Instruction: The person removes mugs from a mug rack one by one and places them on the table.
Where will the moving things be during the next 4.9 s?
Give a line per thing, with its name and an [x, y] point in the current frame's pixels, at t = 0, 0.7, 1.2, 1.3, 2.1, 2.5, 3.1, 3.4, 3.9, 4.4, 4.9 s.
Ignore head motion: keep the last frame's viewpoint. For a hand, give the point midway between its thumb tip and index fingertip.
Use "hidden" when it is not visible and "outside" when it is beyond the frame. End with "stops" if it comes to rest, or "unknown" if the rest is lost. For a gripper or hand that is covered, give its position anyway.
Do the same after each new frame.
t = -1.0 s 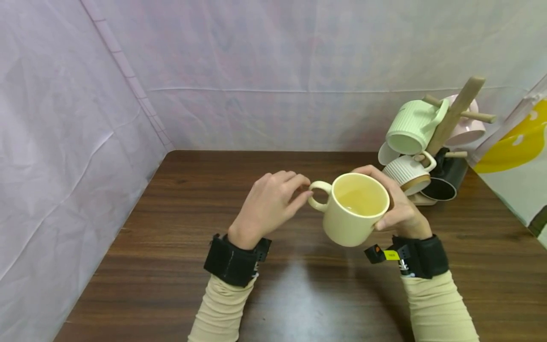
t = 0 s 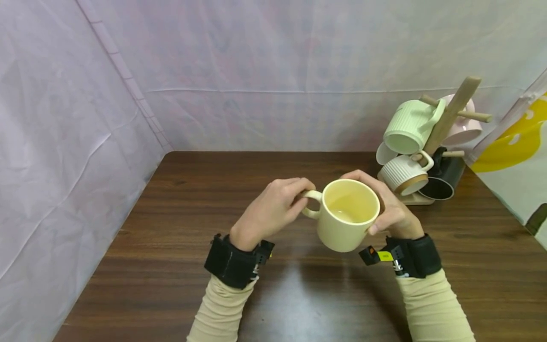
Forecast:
pale yellow mug: [347, 215] [346, 216] [346, 218] [345, 217] [340, 206] [332, 196] [320, 182] [313, 177] [297, 170] [279, 164] [263, 161]
left hand: [310, 196] [312, 205] [312, 210] [312, 209] [308, 200] [300, 194] [290, 183] [285, 177] [271, 173] [257, 168] [245, 167]
right hand: [350, 206] [351, 206] [350, 208] [350, 208] [363, 176] [367, 178] stops

